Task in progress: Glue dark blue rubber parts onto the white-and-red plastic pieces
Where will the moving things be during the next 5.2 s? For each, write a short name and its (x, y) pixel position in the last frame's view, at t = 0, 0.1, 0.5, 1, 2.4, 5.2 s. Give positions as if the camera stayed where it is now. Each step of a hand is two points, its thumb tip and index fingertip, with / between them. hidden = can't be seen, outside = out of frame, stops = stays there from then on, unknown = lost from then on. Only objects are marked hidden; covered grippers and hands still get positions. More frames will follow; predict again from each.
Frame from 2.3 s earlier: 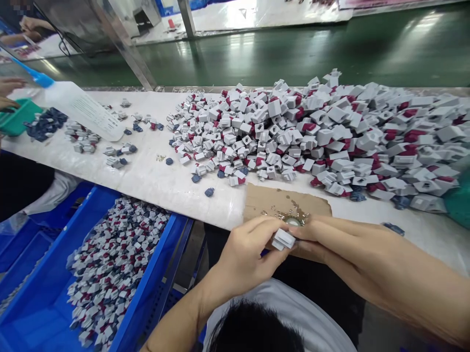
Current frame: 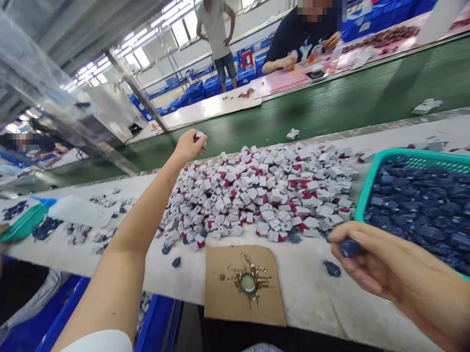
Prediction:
white-and-red plastic piece: (200, 137) (190, 144) (196, 277) (208, 288) (222, 329) hidden
dark blue rubber part: hidden (312, 249) (251, 282) (232, 279) hidden hidden
left hand: (207, 139)/(205, 143) (198, 148)/(197, 149) (199, 288)/(202, 259) (211, 299)/(214, 274) (226, 322)/(224, 309) (173, 277)/(173, 268)

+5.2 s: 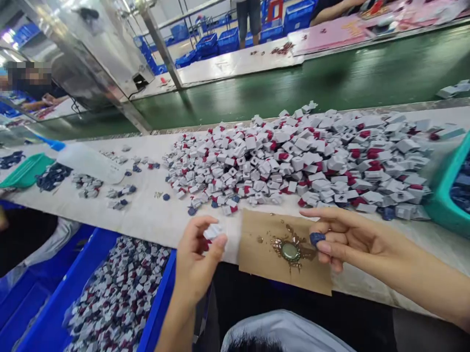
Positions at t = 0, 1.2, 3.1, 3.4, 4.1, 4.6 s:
white-and-red plastic piece: (214, 232) (258, 272) hidden hidden hidden hidden
dark blue rubber part: (317, 239) (276, 279) hidden hidden hidden hidden
white-and-red plastic piece: hidden hidden (226, 86) (186, 151) (228, 249) (244, 255)
dark blue rubber part: hidden hidden hidden hidden (305, 249) (291, 250)
left hand: (222, 233)/(215, 225) (250, 262)/(267, 261) (233, 92)/(225, 97) (200, 149)/(194, 153) (237, 246)/(236, 252) (254, 264)/(251, 249)
right hand: (314, 236)/(299, 227) (273, 291)/(272, 291) outside unknown

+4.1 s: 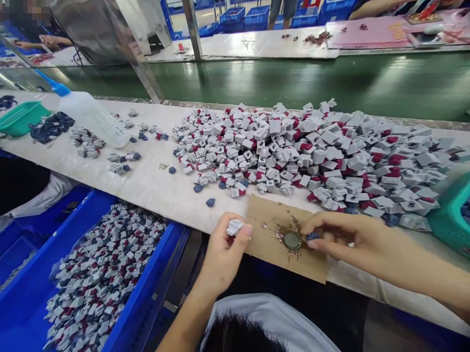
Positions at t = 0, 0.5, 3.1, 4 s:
white-and-red plastic piece: (235, 227) (249, 235) hidden hidden
dark blue rubber part: (312, 237) (295, 238) hidden hidden
white-and-red plastic piece: hidden hidden (258, 73) (228, 228)
left hand: (246, 225)/(242, 231) (260, 243)/(256, 230) (257, 84)/(259, 73) (237, 232)/(231, 222)
right hand: (308, 240)/(311, 240) (302, 240)/(292, 237) unknown

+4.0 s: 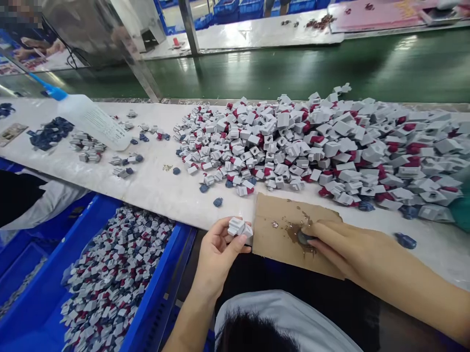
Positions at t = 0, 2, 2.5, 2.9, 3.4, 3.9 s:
white-and-red plastic piece: hidden hidden (286, 58) (248, 139) (253, 228) (273, 236)
left hand: (250, 233)/(242, 222) (267, 72)/(266, 52) (295, 64)/(285, 66) (270, 137)/(255, 146) (265, 235)/(260, 222) (289, 248)/(278, 228)

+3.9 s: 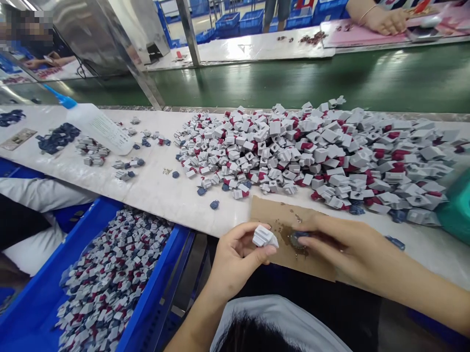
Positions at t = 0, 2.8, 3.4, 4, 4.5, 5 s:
white-and-red plastic piece: hidden (206, 189) (205, 191) (251, 217) (280, 236) (292, 245)
dark blue rubber part: hidden hidden hidden (295, 238) (306, 233) (307, 245)
left hand: (278, 247)/(269, 229) (218, 184)/(211, 179) (219, 185)/(213, 180) (258, 223)/(252, 207) (296, 250)/(283, 229) (310, 260)/(296, 238)
right hand: (301, 236)/(293, 237) outside outside (301, 241)/(307, 250) (309, 234)/(305, 238) (307, 247)/(309, 258)

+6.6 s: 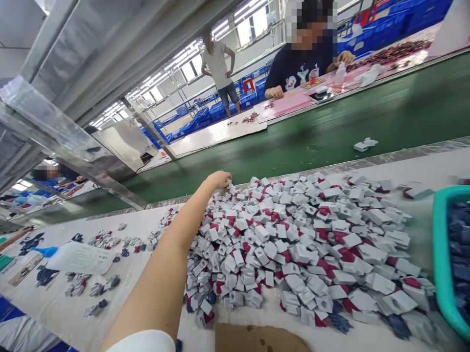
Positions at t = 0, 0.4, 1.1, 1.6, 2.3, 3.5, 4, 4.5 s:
white-and-red plastic piece: (228, 182) (186, 208) outside outside outside hidden hidden hidden
white-and-red plastic piece: (365, 145) (365, 145) (365, 145) (365, 145) (365, 145) (365, 145) (255, 170) (235, 161)
left hand: (236, 180)/(232, 178) (201, 199)/(197, 202) outside outside outside unknown

